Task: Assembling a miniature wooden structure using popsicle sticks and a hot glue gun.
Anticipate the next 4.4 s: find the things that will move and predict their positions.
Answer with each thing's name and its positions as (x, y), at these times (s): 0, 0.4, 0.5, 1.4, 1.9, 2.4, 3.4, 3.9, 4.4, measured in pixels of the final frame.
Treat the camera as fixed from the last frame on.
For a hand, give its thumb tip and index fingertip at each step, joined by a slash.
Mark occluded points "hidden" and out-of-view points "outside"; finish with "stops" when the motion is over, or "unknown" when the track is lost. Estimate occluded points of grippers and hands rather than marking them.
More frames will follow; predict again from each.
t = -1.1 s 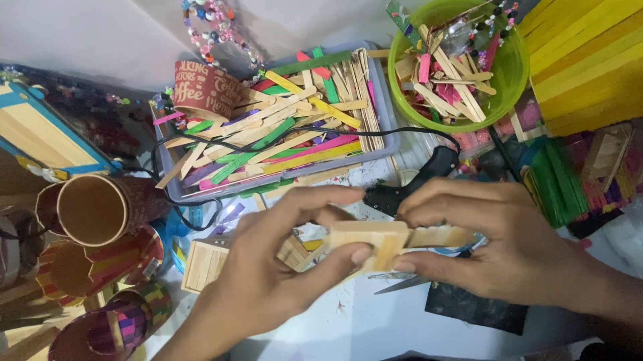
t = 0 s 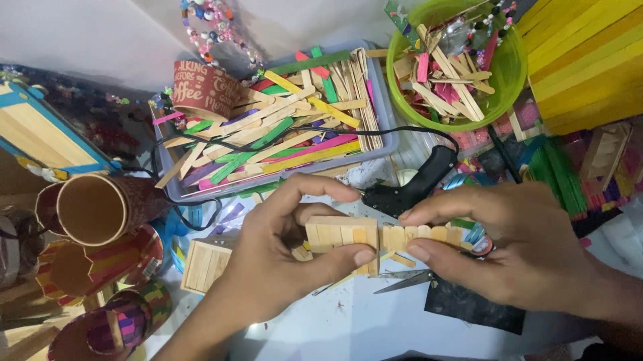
shallow square popsicle-stick box: (342, 240) (353, 251) (355, 248) (287, 240) (317, 241) (318, 231) stops
flat panel of short wooden slats: (422, 238) (426, 242) (423, 251) hidden hidden hidden hidden hidden hidden
pale yellow pen: hidden hidden hidden (332, 281) (332, 281) (356, 301) (412, 280) (419, 280) (411, 274)
shiny blue ribbon: (178, 241) (178, 241) (178, 241) (178, 241) (178, 241) (178, 241) (178, 241) (178, 241) (102, 263)
left hand: (368, 256)/(351, 202) (372, 267)/(349, 213) (371, 272)/(347, 217) (270, 251)/(293, 221) (307, 234)/(324, 228) (318, 250)/(314, 216) (301, 269)/(302, 245) (223, 337)/(204, 338) (85, 308)/(71, 310)
right hand: (417, 244)/(405, 209) (407, 257)/(399, 232) (401, 263)/(397, 238) (339, 258)/(319, 242) (374, 264)/(354, 253) (381, 279)/(380, 286) (422, 292)/(417, 278) (427, 289)/(427, 279) (419, 286)/(422, 278)

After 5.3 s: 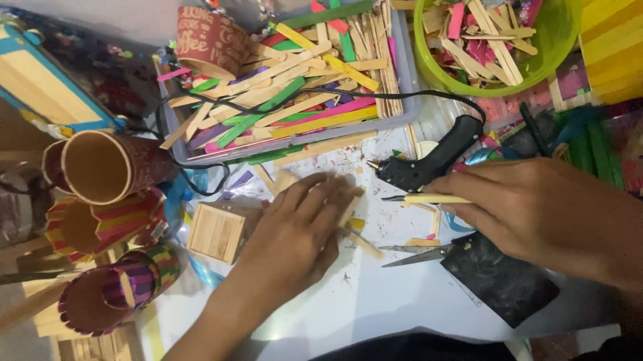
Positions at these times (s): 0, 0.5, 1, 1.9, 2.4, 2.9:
shallow square popsicle-stick box: (346, 205) (341, 194) (337, 189) (331, 198) (341, 213) (341, 214)
narrow wooden slat strip: (287, 183) (292, 163) (292, 163) (292, 163) (319, 168) (322, 172)
pale yellow pen: (430, 199) (429, 208) (366, 272) (365, 261) (402, 249) (392, 250)
left hand: (335, 228)/(352, 189) (336, 217)/(335, 194) (332, 224)/(336, 192) (329, 231)/(332, 195) (322, 247)/(334, 215) (288, 249)/(321, 223)
right hand: (459, 217)/(425, 186) (438, 228)/(429, 208) (398, 253)/(390, 262) (398, 244)/(391, 244) (422, 248)/(409, 239) (450, 251)/(425, 251)

